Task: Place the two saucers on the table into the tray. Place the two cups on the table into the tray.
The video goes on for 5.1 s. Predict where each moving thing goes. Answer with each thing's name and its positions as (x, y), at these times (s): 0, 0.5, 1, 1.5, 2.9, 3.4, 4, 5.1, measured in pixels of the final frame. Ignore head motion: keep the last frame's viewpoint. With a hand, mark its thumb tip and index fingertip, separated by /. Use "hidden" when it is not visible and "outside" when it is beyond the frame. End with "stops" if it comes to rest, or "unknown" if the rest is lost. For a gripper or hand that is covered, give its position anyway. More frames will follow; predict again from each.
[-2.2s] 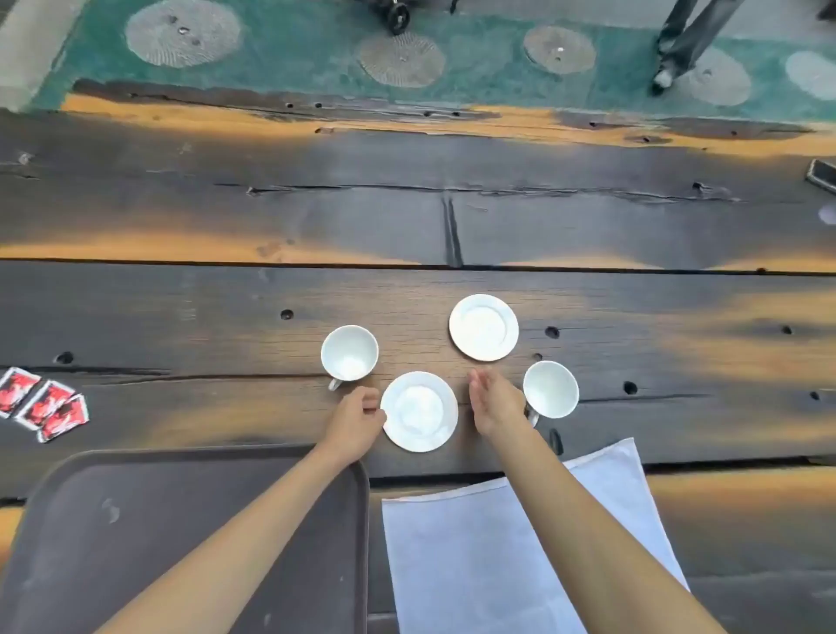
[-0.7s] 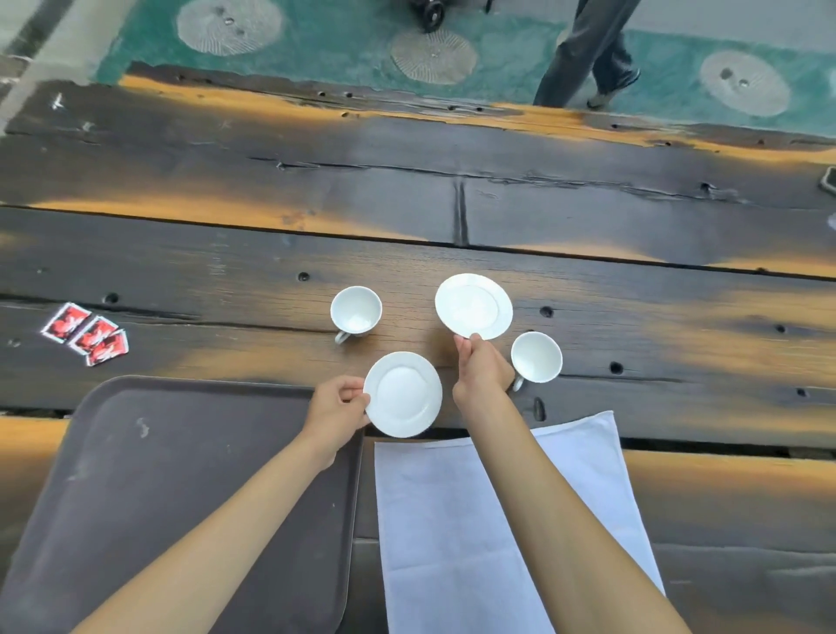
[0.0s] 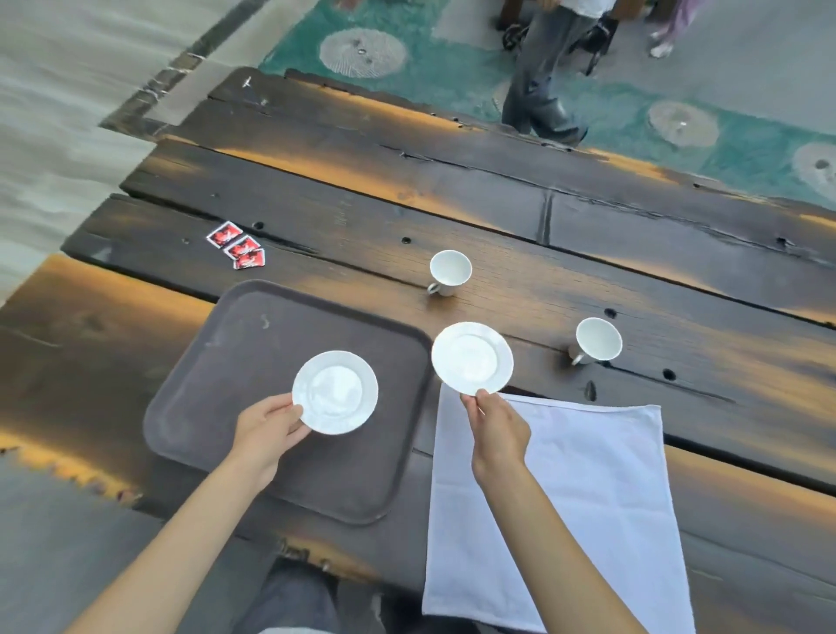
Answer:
white saucer: (336, 392) (250, 349) (260, 339) (263, 334) stops
white saucer: (472, 358) (356, 357) (326, 336) (331, 339) stops
white cup with handle: (449, 271) (449, 271) (449, 271) (449, 271) (449, 271) (454, 266) (375, 261) (250, 307)
white cup with handle: (597, 341) (597, 341) (597, 341) (597, 341) (597, 341) (598, 338) (507, 311) (334, 321)
left hand: (299, 412)/(302, 401) (211, 364)/(210, 354) (219, 344)/(224, 333) (218, 339)/(218, 338) (427, 282)/(430, 287) (439, 287)/(443, 298) (363, 290)/(371, 296) (243, 340)/(254, 344)
right hand: (477, 397)/(477, 393) (365, 391)/(364, 387) (333, 363)/(337, 364) (340, 366)/(346, 367) (580, 365)/(581, 363) (577, 351)/(568, 352) (492, 333)/(484, 333) (327, 350)/(323, 354)

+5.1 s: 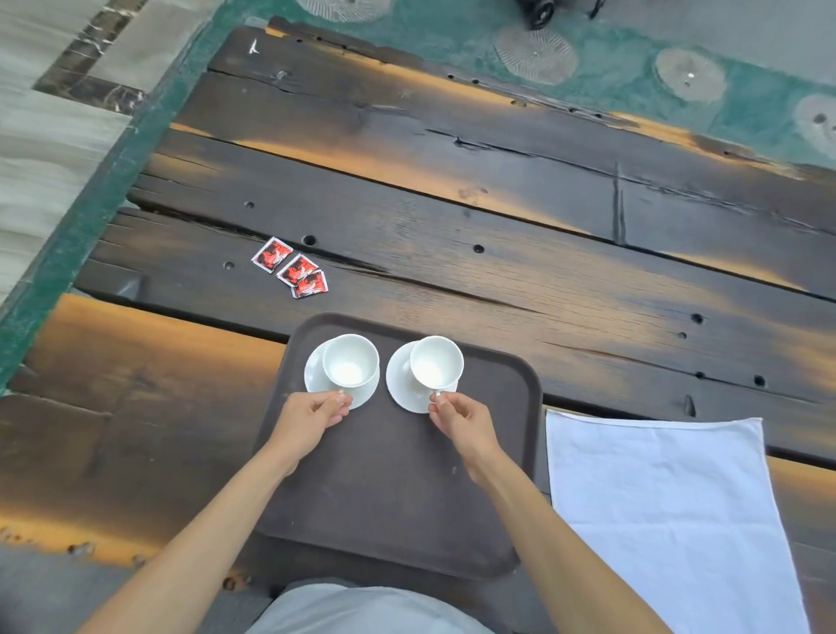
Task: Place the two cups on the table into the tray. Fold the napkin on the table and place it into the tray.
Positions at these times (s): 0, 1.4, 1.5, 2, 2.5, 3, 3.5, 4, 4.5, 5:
white cloth napkin: (669, 526) (669, 526) (669, 526) (659, 530) (674, 503) (707, 460) (714, 498) (674, 492) (666, 490) (661, 492)
left hand: (340, 396)/(349, 397) (553, 468)/(561, 468) (572, 458)/(576, 454) (566, 427)/(566, 410) (592, 390)/(579, 391) (632, 357)/(631, 349) (631, 491)/(636, 481) (594, 535)/(601, 532) (624, 530)/(602, 516) (652, 478)/(650, 444)
right hand: (435, 399)/(428, 402) (690, 500)/(683, 479) (718, 498)/(710, 477) (766, 448)/(748, 418) (787, 415)/(775, 413) outside outside outside/(823, 576) (806, 578)/(788, 564) (700, 489)/(693, 453)

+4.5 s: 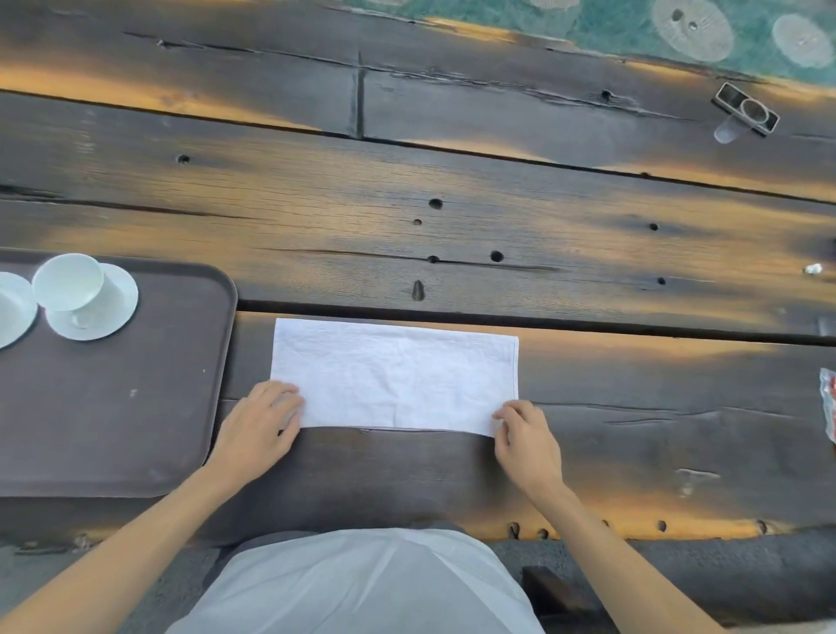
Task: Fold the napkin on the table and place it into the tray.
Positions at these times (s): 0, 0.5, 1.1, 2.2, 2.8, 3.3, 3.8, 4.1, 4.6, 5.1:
white cloth napkin: (395, 376) (394, 379) (396, 380) (412, 385) (358, 362) (331, 361) (335, 367) stops
left hand: (294, 416)/(297, 409) (359, 365)/(364, 333) (320, 357)/(312, 324) (508, 344)/(513, 344) (411, 292)/(419, 299) (276, 305)/(285, 311) (267, 315)/(276, 322) (295, 329)/(305, 313) (303, 365)/(296, 326) (308, 373)/(302, 334)
right hand: (505, 430)/(497, 422) (412, 367)/(412, 334) (477, 358)/(490, 326) (515, 432)/(511, 437) (418, 410)/(427, 409) (282, 414)/(290, 409) (262, 423)/(271, 410) (315, 371)/(321, 361) (349, 351)/(371, 317) (352, 354)/(370, 320)

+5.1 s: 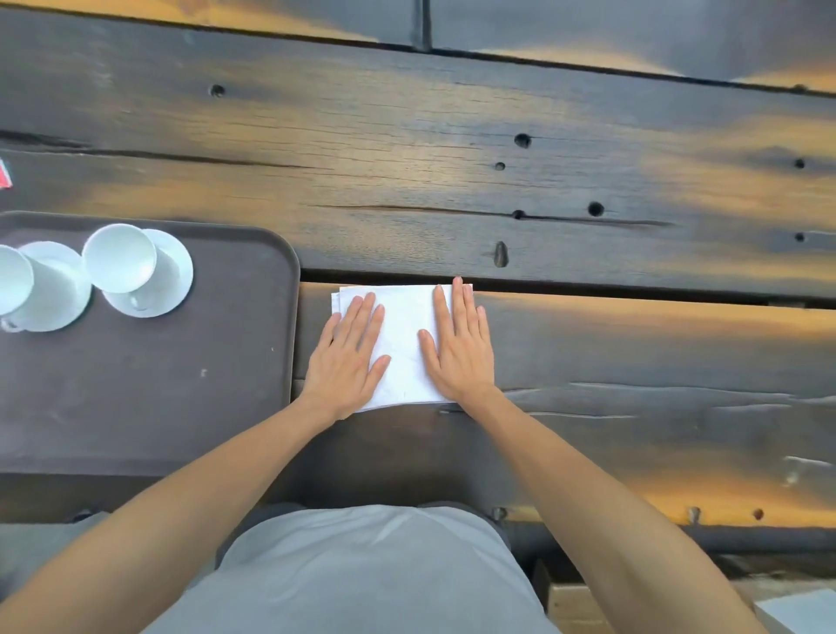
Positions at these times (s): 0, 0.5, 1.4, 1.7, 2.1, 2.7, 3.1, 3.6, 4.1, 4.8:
white cloth napkin: (404, 345) (404, 348) (419, 311) (424, 302) (423, 318) (421, 334) (421, 336) (414, 336) (425, 350) (391, 387)
left hand: (383, 352)/(373, 307) (382, 383)/(373, 340) (387, 285)/(396, 215) (380, 244)/(388, 211) (368, 271)/(379, 264) (356, 367)/(374, 348) (379, 367)/(384, 343) (397, 342)/(377, 287) (394, 349)/(387, 315) (332, 379)/(323, 372)
right hand: (429, 330)/(447, 290) (447, 400)/(485, 371) (496, 273)/(466, 257) (491, 254)/(479, 221) (493, 282)/(483, 270) (482, 379)/(475, 364) (455, 369)/(466, 360) (439, 343)/(462, 303) (452, 357)/(469, 315) (444, 378)/(451, 360)

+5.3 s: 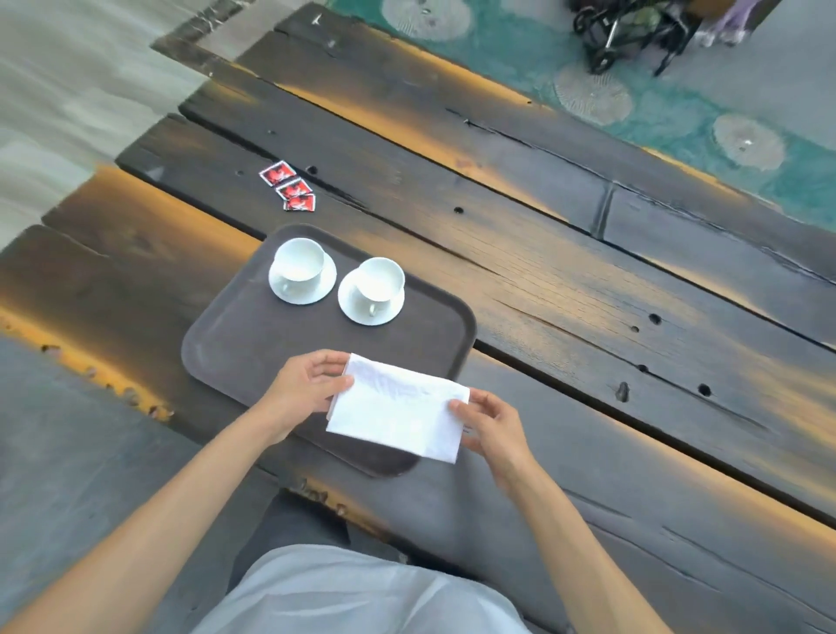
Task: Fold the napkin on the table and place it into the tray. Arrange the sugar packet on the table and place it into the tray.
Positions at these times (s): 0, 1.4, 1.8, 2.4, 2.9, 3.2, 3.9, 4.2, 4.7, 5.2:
white cloth napkin: (398, 408) (268, 358) stops
red sugar packet: (294, 190) (294, 190) (294, 190) (294, 186) (281, 172) (258, 179) (249, 179) (255, 180) (254, 184) (249, 190)
red sugar packet: (277, 173) (277, 173) (277, 173) (277, 173) (277, 173) (277, 173) (284, 170) (274, 165) (259, 187) (251, 192)
left hand: (351, 381)/(353, 361) (229, 258)/(236, 241) (253, 191)/(257, 178) (274, 187)/(279, 180) (267, 178)/(276, 181) (257, 179)/(264, 175) (247, 182)/(250, 177) (257, 186)/(256, 179) (258, 191)/(256, 186) (252, 197)/(249, 192)
right hand: (454, 406)/(455, 397) (311, 282)/(320, 278) (314, 191)/(323, 190) (288, 189)/(307, 178) (291, 174)/(295, 176) (268, 185)/(273, 191) (284, 169)/(286, 165) (284, 164)/(281, 166) (289, 183)/(288, 186) (289, 207)/(300, 205)

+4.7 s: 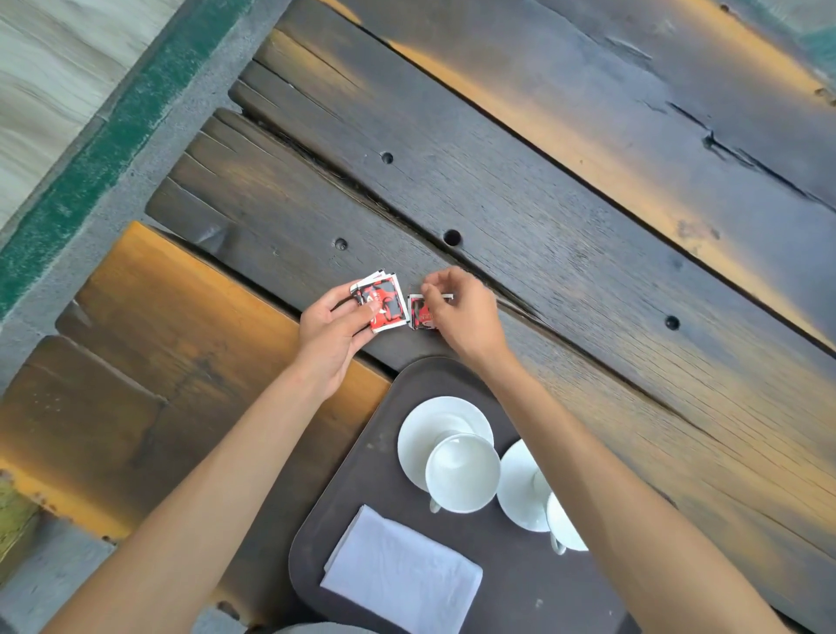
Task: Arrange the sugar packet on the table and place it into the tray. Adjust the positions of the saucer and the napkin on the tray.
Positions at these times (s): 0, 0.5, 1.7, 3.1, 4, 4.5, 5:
red sugar packet: (378, 301) (368, 309) (453, 626) outside outside stops
red sugar packet: (384, 303) (372, 311) (470, 620) outside outside stops
red sugar packet: (426, 311) (432, 319) (487, 618) outside outside stops
left hand: (380, 306)/(374, 286) (370, 315)/(362, 295) (464, 589)/(463, 538) outside/(557, 616) outside outside outside/(609, 555)
right hand: (427, 287)/(423, 287) (422, 319)/(434, 307) (498, 572)/(497, 554) outside outside outside outside/(724, 604)

